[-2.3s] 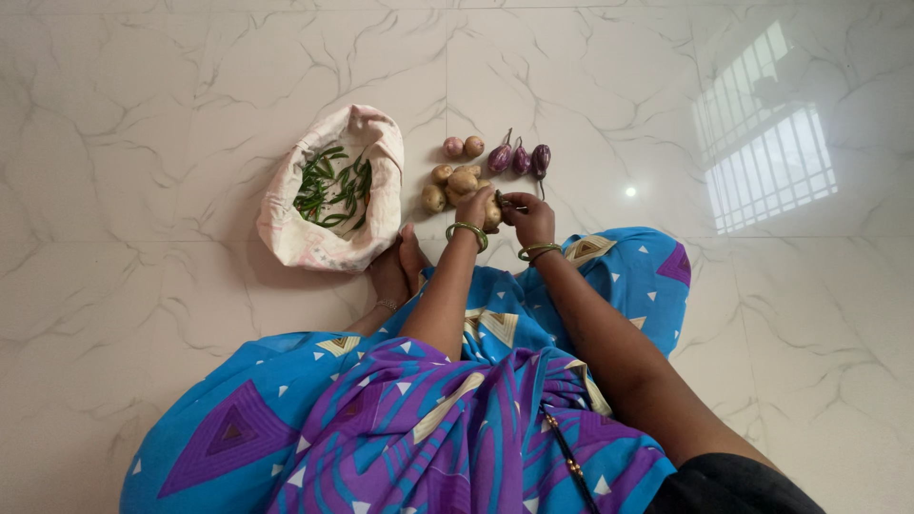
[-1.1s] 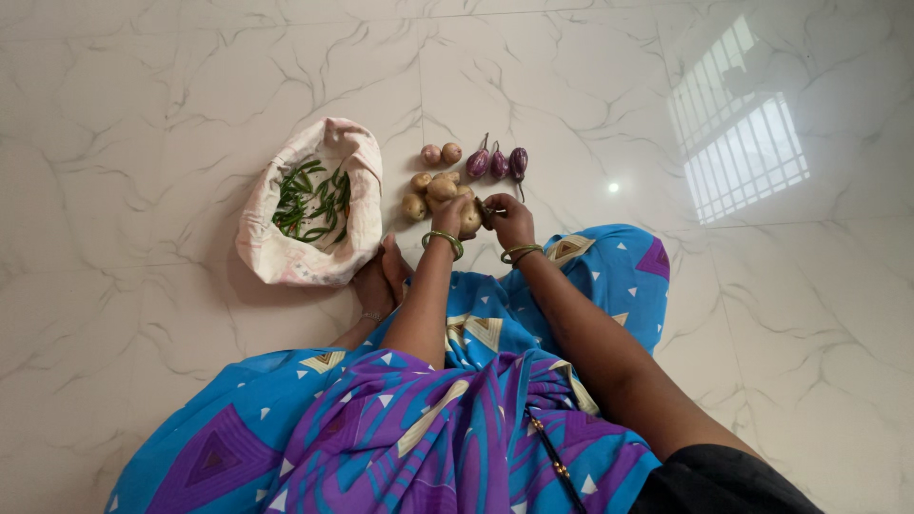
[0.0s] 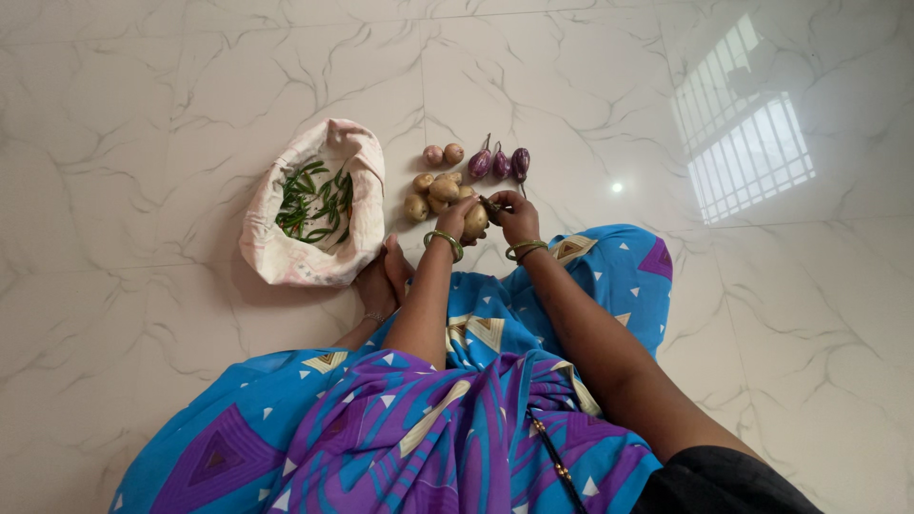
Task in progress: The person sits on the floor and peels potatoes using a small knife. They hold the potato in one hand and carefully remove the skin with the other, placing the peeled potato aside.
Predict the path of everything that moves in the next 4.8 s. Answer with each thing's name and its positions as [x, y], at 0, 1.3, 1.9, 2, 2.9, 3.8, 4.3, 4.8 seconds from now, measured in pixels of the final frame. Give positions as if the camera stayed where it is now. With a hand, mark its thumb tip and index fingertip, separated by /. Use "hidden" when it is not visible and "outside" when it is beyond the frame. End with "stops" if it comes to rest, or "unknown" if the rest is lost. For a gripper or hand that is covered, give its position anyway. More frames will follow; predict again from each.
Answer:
small dark peeling knife: [490, 208] [468, 226] [488, 210] [487, 208] [476, 217] [466, 222] [485, 208] [487, 207]
left hand: [476, 194]/[480, 207] [454, 187]/[453, 190] [471, 190]/[477, 205] [476, 185]/[476, 205] [465, 191]/[469, 201] [453, 189]/[457, 199] [468, 191]/[473, 198] [470, 193]/[475, 198]
right hand: [496, 212]/[491, 202] [472, 232]/[464, 218] [491, 216]/[489, 204] [492, 217]/[490, 204] [482, 225]/[477, 213] [475, 231]/[470, 219] [487, 216]/[485, 204] [491, 213]/[487, 201]

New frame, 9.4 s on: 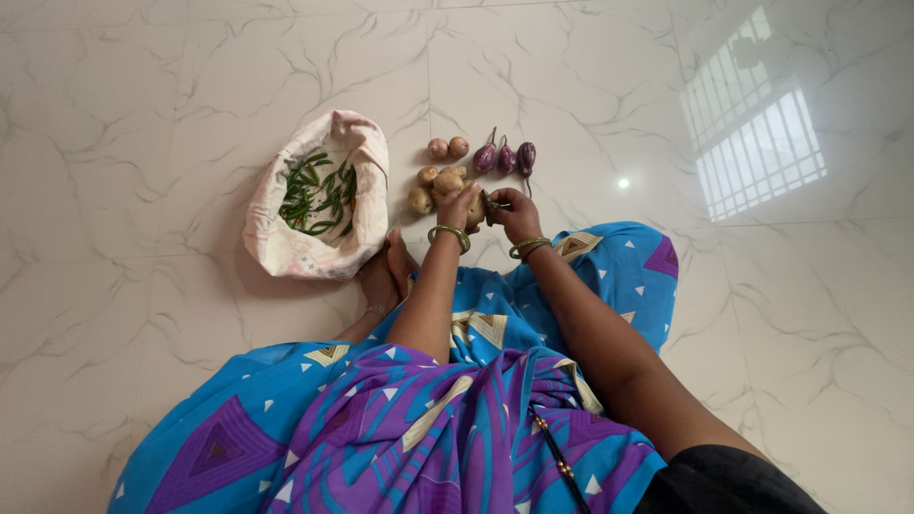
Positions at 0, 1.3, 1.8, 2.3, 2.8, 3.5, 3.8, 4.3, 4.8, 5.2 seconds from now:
small dark peeling knife: [490, 206] [498, 198] [485, 205] [481, 212] [491, 205] [488, 206] [471, 219] [486, 210] [475, 217] [483, 208]
right hand: [492, 210]/[492, 199] [500, 202]/[500, 194] [488, 212]/[488, 202] [484, 219]/[482, 208] [493, 209]/[492, 199] [491, 212]/[489, 201] [480, 226]/[475, 214] [488, 215]/[483, 201] [488, 220]/[479, 214] [486, 216]/[483, 204]

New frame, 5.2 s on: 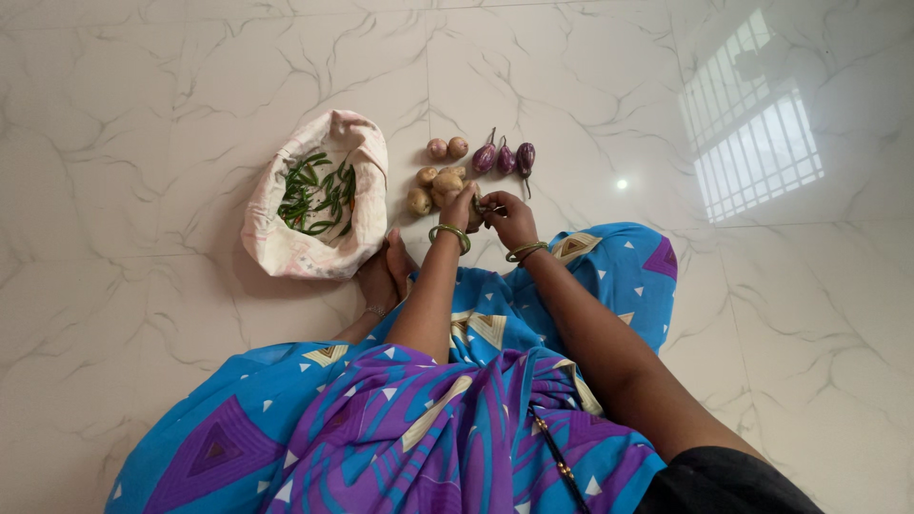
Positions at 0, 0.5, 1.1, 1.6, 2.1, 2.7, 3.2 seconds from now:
small dark peeling knife: [483, 208] [469, 219] [470, 222] [482, 211] [474, 209] [478, 207] [468, 215]
left hand: [472, 180]/[478, 193] [453, 175]/[460, 179] [462, 182]/[469, 191] [465, 187]/[473, 196] [465, 191]/[471, 200] [469, 191]/[476, 202] [457, 189]/[462, 202]

